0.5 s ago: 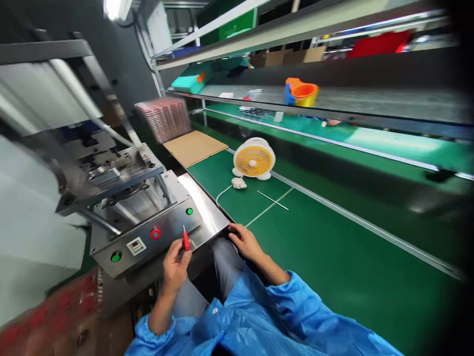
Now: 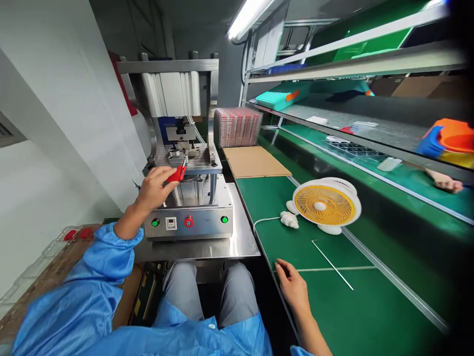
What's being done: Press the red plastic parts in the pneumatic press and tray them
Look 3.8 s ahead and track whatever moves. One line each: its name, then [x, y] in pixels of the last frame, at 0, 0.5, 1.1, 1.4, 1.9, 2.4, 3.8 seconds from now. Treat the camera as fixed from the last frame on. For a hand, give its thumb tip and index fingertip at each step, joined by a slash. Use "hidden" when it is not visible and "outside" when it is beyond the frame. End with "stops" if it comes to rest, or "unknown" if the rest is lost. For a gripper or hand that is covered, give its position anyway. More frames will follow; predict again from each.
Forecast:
red plastic part: [177, 175] [172, 164] [176, 155] stops
left hand: [178, 182]/[178, 171] [172, 169]/[173, 161] [178, 157]/[178, 154] [181, 154]/[180, 152] [142, 184]/[136, 178] [158, 221]/[151, 215] [214, 309]/[213, 308]
right hand: [277, 264]/[275, 261] [277, 265]/[276, 262] [279, 264]/[283, 255] [278, 264]/[283, 255] [271, 257]/[274, 252] unknown

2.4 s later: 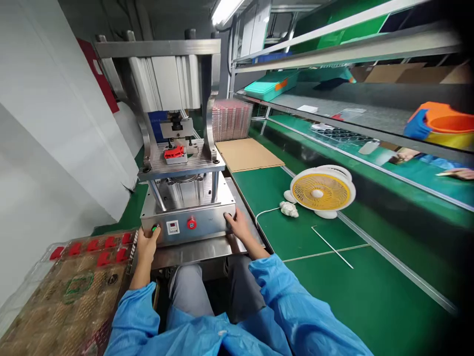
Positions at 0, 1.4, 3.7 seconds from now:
left hand: [158, 227]/[149, 221] [224, 307]/[224, 306] [231, 307]/[230, 308]

